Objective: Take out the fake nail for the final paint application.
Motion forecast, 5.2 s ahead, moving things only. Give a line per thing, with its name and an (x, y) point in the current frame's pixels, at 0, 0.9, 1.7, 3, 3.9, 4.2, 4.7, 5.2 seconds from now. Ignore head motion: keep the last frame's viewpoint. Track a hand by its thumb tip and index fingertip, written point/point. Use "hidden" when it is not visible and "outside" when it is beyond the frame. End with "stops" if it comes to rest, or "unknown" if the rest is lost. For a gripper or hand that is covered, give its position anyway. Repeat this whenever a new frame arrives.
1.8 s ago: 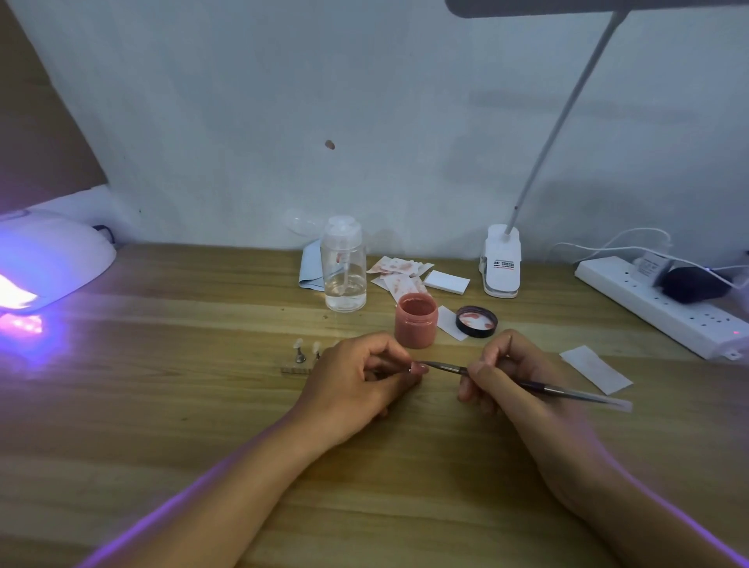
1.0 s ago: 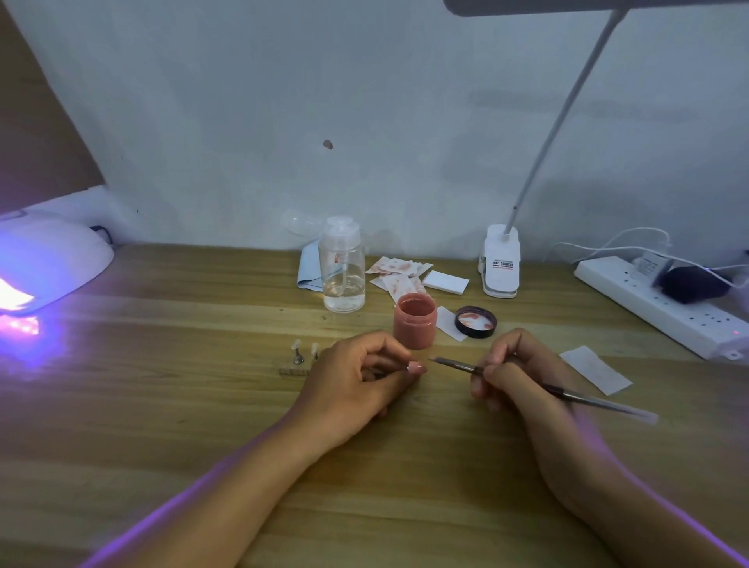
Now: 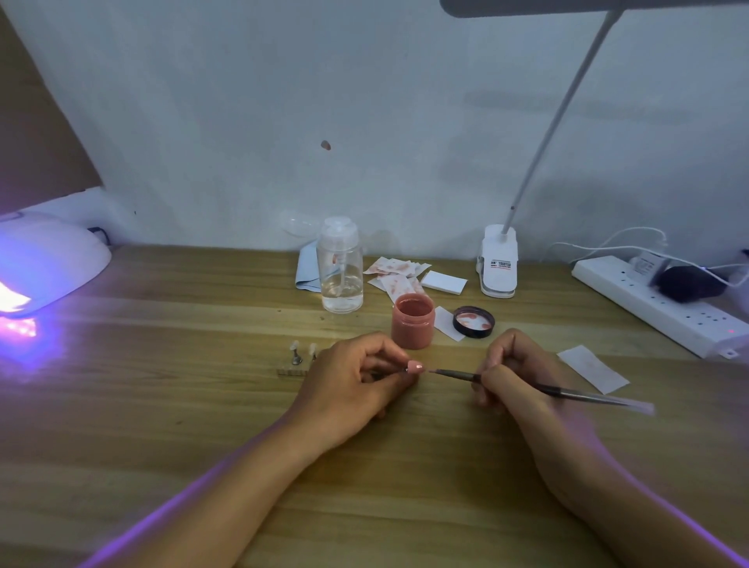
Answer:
thin nail brush: (538, 389) (532, 390) (523, 385) (506, 392) (527, 397) (527, 423) (521, 425) (514, 419)
fake nail on metal stand: (413, 368) (412, 358) (414, 358) (430, 359) (425, 367) stops
left hand: (422, 372)/(418, 366) (417, 374)/(414, 361) (418, 375)/(419, 360) (424, 370)/(441, 358) (420, 378)/(436, 371) (418, 380)/(423, 379) stops
right hand: (476, 366)/(483, 370) (475, 373)/(484, 367) (469, 363)/(477, 367) (443, 386)/(461, 342) (479, 355)/(470, 330) (464, 386)/(466, 388) (467, 396)/(469, 384) (456, 392)/(465, 385)

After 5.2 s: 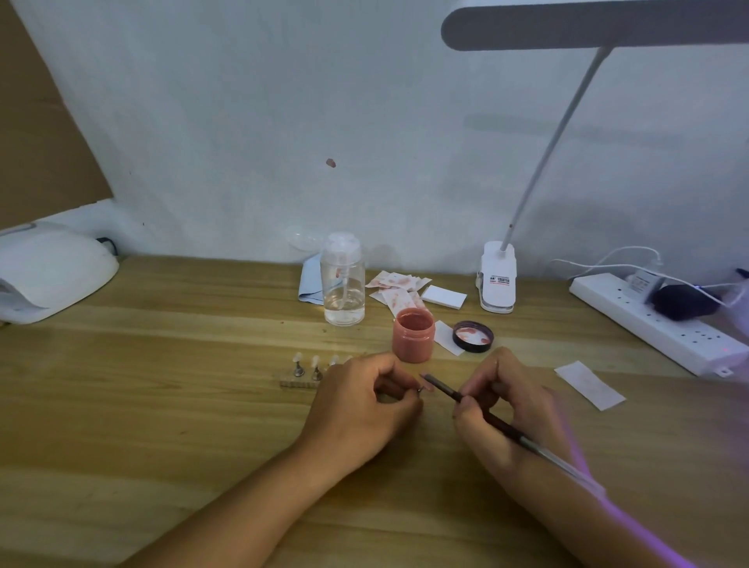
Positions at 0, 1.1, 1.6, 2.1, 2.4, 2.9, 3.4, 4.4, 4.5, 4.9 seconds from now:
thin nail brush: (511, 433) (510, 408) (518, 410) (510, 406) (487, 423) (458, 422) (452, 426) (452, 430) (456, 428) (473, 417)
nail stand holder bar: (301, 384) (301, 384) (301, 384) (363, 396) (401, 410) (405, 409) (416, 414) (382, 388) (380, 387) (330, 395)
fake nail on metal stand: (425, 385) (440, 383) (454, 376) (448, 377) (437, 397) (443, 399) (431, 390) (410, 374) (406, 370) (406, 369)
fake nail on metal stand: hidden hidden hidden hidden (409, 405) (419, 402) (430, 408) (423, 407) (429, 405) (444, 392)
fake nail on metal stand: (335, 361) (335, 361) (335, 361) (370, 387) (391, 404) (404, 401) (413, 409) (376, 375) (374, 372) (372, 367)
left hand: (419, 396)/(424, 392) (438, 384)/(443, 380) (439, 384)/(437, 358) (352, 403)/(357, 382) (394, 421)/(401, 395) (408, 427)/(409, 399) (416, 426)/(417, 400) (385, 398)/(396, 351) (379, 385)/(394, 336) (444, 410)/(443, 387)
right hand: (455, 406)/(464, 400) (448, 396)/(459, 362) (450, 386)/(475, 349) (447, 396)/(472, 356) (439, 416)/(445, 375) (447, 414)/(443, 380) (423, 426)/(436, 380) (431, 424)/(430, 393) (433, 419)/(435, 389) (443, 411)/(454, 370)

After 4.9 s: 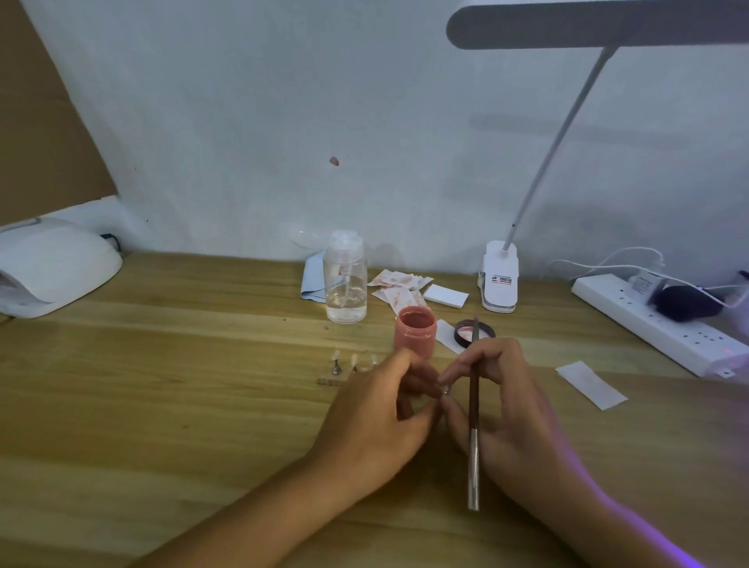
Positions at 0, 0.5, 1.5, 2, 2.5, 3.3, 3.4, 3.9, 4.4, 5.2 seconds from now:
thin nail brush: (474, 413) (562, 402) (545, 407) (540, 410) (542, 408) (547, 407) (557, 402) (560, 403) (554, 399) (534, 426)
fake nail on metal stand: (445, 389) (452, 418) (439, 416) (434, 415) (434, 413) (439, 417) (435, 413) (439, 414) (436, 416) (430, 415)
left hand: (444, 407)/(444, 383) (448, 430)/(452, 419) (439, 423)/(444, 424) (437, 425)/(438, 426) (437, 422)/(438, 426) (438, 423)/(432, 425) (438, 423)/(430, 424) (438, 425)/(437, 426) (436, 423)/(440, 421) (431, 421)/(436, 421)
right hand: (444, 408)/(455, 367) (529, 338)/(495, 345) (464, 398)/(488, 411) (460, 391)/(482, 409) (459, 391)/(479, 407) (460, 394)/(484, 409) (467, 391)/(490, 406) (468, 393)/(491, 408) (469, 396)/(492, 412) (454, 375)/(463, 371)

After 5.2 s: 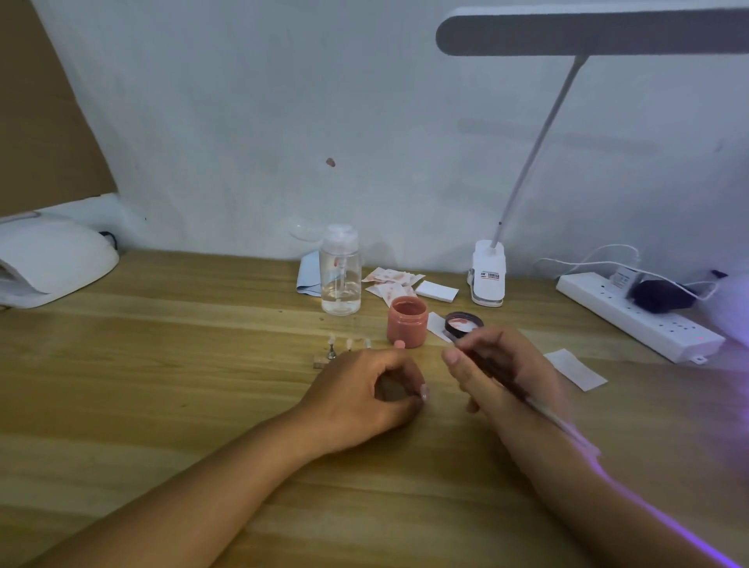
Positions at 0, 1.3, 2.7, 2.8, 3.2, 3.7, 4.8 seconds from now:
thin nail brush: (521, 395) (550, 392) (529, 409) (539, 406) (543, 402) (554, 411) (556, 401)
right hand: (446, 351)/(454, 347) (479, 367)/(492, 380) (459, 377)/(480, 395) (465, 379)/(484, 400) (472, 372)/(489, 391) (469, 388)/(488, 390) (486, 358)/(496, 373)

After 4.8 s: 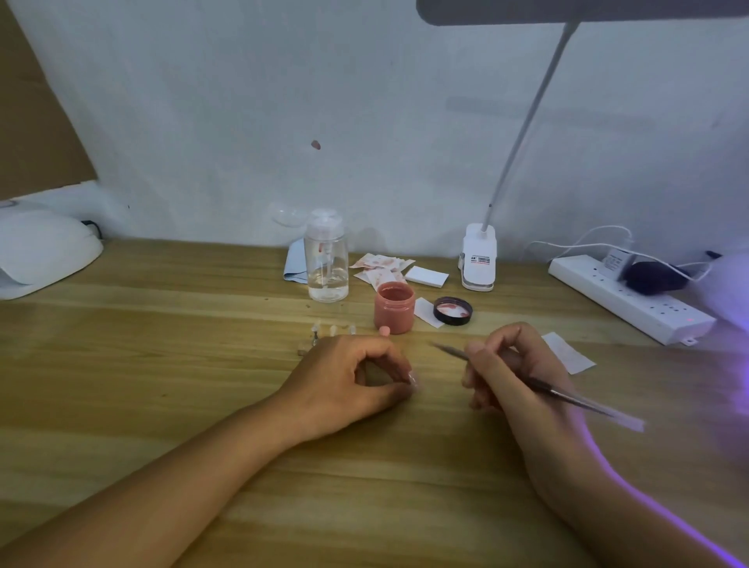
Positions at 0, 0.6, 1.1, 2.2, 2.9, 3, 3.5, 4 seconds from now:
thin nail brush: (536, 384) (496, 402) (488, 406) (467, 410) (450, 413) (449, 414) (452, 395) (457, 395)
nail stand holder bar: (304, 351) (304, 351) (304, 351) (393, 375) (402, 390) (401, 390) (407, 384) (408, 382)
fake nail on metal stand: (384, 331) hidden hidden hidden hidden hidden (436, 372) (431, 368)
fake nail on metal stand: (413, 379) (432, 368) (432, 365) (438, 376) (425, 385) (428, 386) (416, 376) (410, 370)
fake nail on metal stand: (352, 330) hidden hidden (396, 371) (408, 386) (409, 387) (399, 377) (398, 367)
left hand: (413, 391)/(414, 383) (427, 383)/(432, 371) (425, 373)/(422, 357) (390, 386)/(386, 362) (405, 405)/(402, 376) (407, 406)/(403, 375) (400, 395)/(392, 371) (402, 386)/(393, 375)
right hand: (468, 342)/(477, 357) (433, 382)/(447, 335) (429, 381)/(448, 334) (433, 392)/(441, 356) (431, 398)/(430, 370) (432, 397)/(430, 368) (420, 400)/(436, 343) (426, 398)/(445, 353)

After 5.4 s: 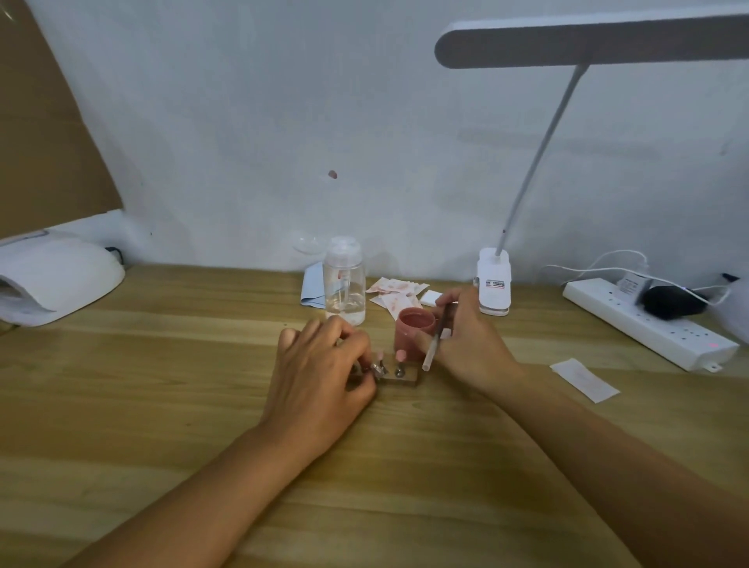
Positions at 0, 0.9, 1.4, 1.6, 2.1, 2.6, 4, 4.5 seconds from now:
thin nail brush: (439, 331) (592, 396) (604, 394) (619, 390) (677, 364) (634, 362) (623, 396) (674, 389)
pink gel jar: (414, 334) (552, 378) (574, 382) (580, 384) stops
nail stand holder bar: (384, 375) (474, 403) (518, 389) stops
fake nail on metal stand: (400, 361) (465, 380) (497, 367) stops
fake nail on metal stand: (380, 364) (447, 384) (483, 364) stops
fake nail on metal stand: (374, 368) (434, 381) (457, 371) (490, 392) (507, 410) (508, 412) (501, 406) (502, 405)
left hand: (366, 379)/(363, 369) (433, 394)/(432, 387) (453, 382)/(451, 371) (489, 400)/(485, 390) (512, 426)/(511, 410) (510, 424)/(514, 412) (500, 421)/(504, 416) (503, 419)/(508, 413)
right hand: (399, 325)/(436, 303) (549, 397)/(578, 354) (547, 400)/(586, 351) (576, 392)/(589, 344) (637, 334)/(628, 359) (597, 349)/(598, 366) (556, 377)/(561, 395) (599, 357)/(596, 372)

